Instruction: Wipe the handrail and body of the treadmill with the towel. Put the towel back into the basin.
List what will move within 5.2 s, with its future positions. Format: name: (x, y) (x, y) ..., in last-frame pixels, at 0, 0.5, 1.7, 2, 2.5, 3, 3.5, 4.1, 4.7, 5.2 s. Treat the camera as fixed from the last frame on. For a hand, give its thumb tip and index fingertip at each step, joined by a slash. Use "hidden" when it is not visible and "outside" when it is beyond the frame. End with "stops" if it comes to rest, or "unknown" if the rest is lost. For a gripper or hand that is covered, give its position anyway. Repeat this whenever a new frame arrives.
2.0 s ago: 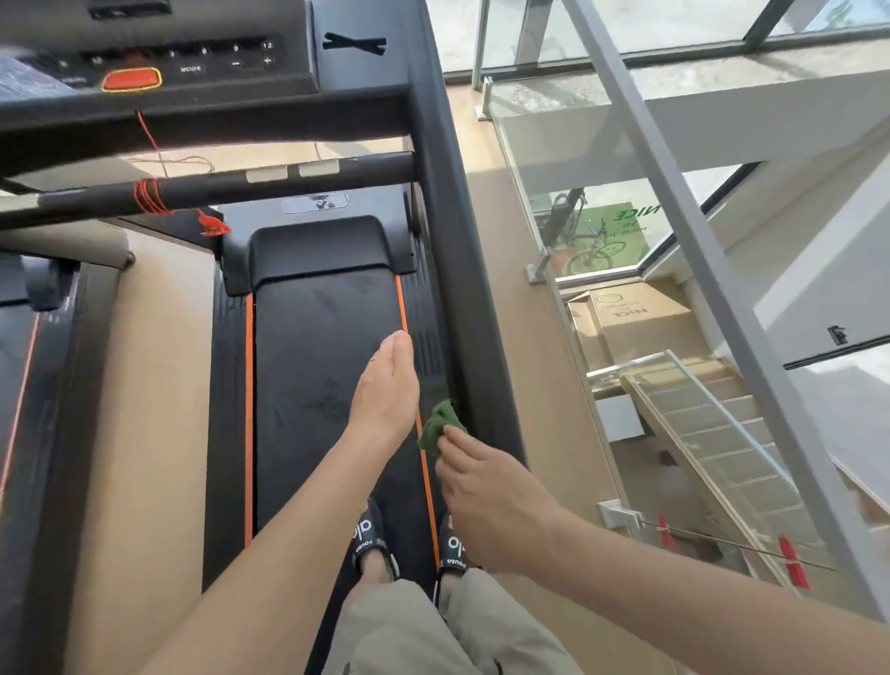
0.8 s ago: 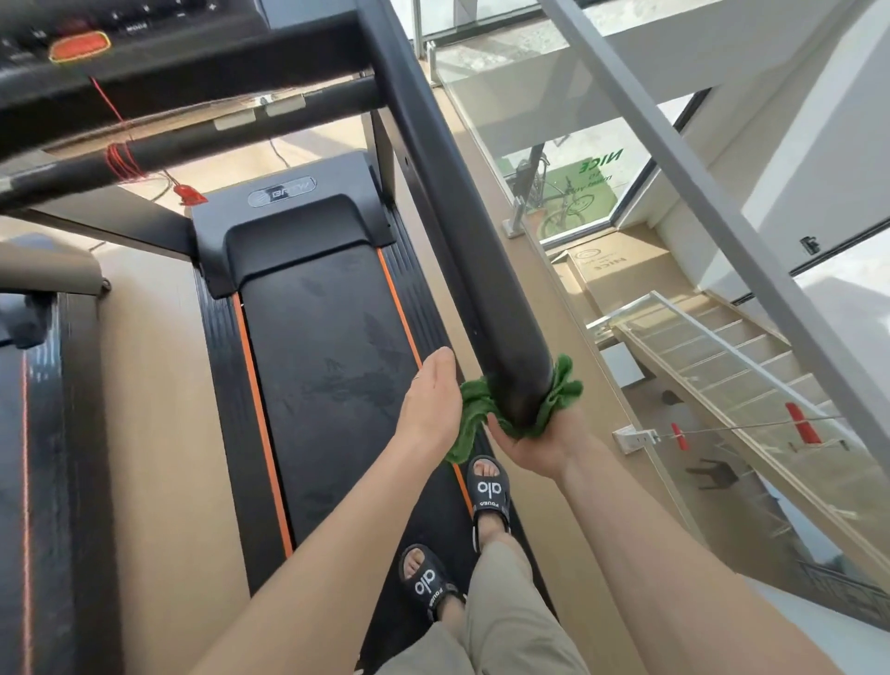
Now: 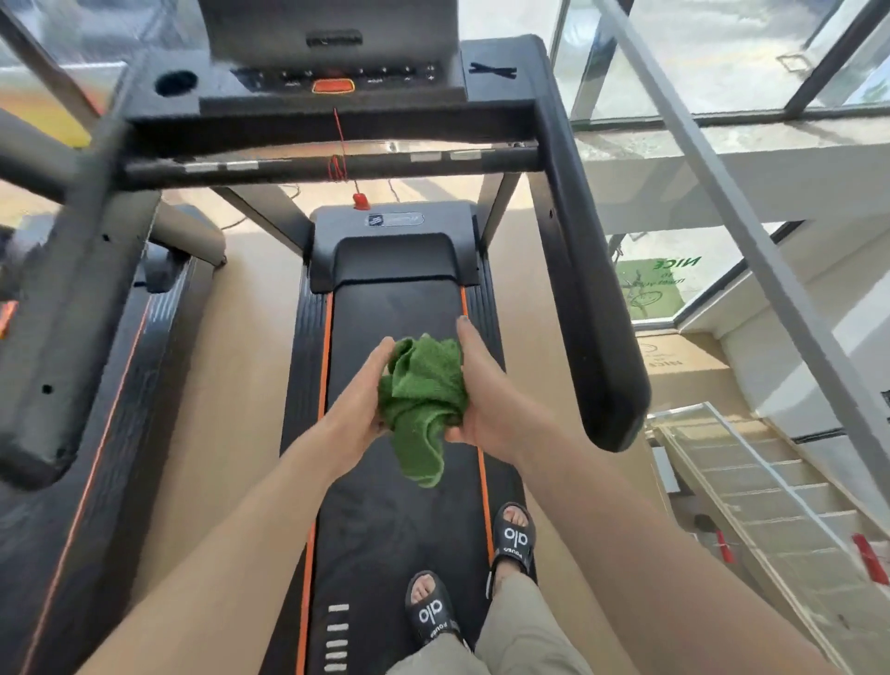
green towel: (421, 397) (230, 466) outside outside outside outside (84, 179) (117, 79) (58, 1) outside
left hand: (395, 335)/(432, 353) (209, 427)/(232, 418) outside outside outside outside (64, 164)/(70, 160) (98, 66)/(103, 65) outside outside
right hand: (451, 319)/(412, 366) (225, 471)/(217, 460) outside outside outside outside (90, 160)/(98, 150) (120, 62)/(124, 57) outside outside

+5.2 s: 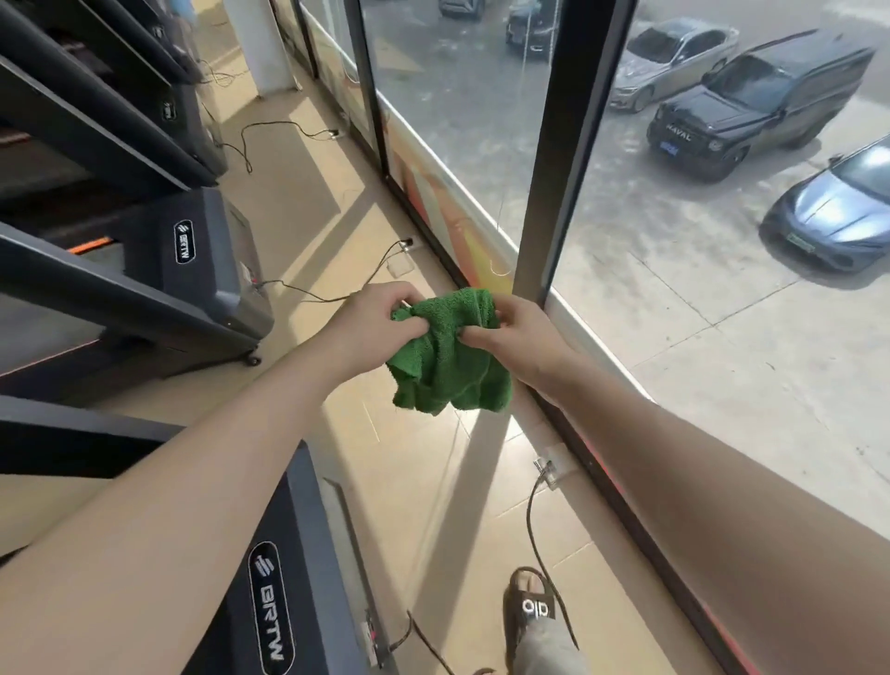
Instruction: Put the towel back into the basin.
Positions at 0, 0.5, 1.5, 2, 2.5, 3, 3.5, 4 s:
green towel: (448, 352) (373, 160) (254, 10) outside outside outside outside outside
left hand: (425, 322)/(430, 316) (369, 143)/(359, 141) (244, 8)/(243, 1) outside outside outside outside outside
right hand: (461, 332)/(454, 310) (377, 146)/(372, 136) (261, 7)/(254, 2) outside outside outside outside outside

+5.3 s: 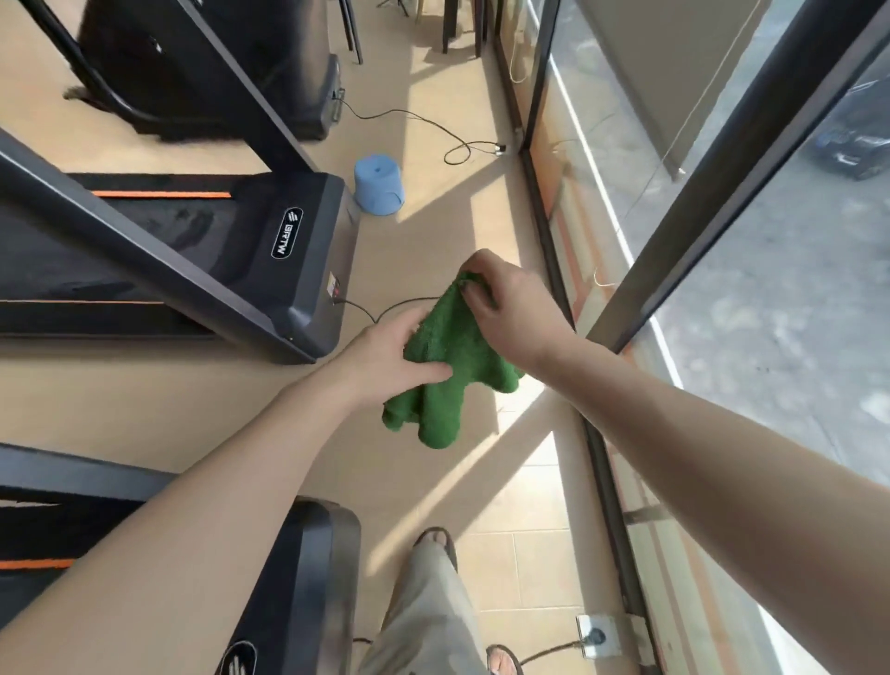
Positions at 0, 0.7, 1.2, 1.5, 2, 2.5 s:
green towel: (448, 362) (405, 103) (406, 32) (402, 26) (383, 67) (379, 148)
left hand: (451, 368)/(451, 333) (393, 87)/(391, 87) (406, 14)/(404, 34) outside/(395, 18) (364, 66)/(364, 63) (367, 149)/(362, 145)
right hand: (474, 278)/(463, 274) (437, 69)/(430, 72) (415, 32)/(415, 30) (412, 34)/(408, 31) (393, 64)/(398, 66) (389, 147)/(391, 144)

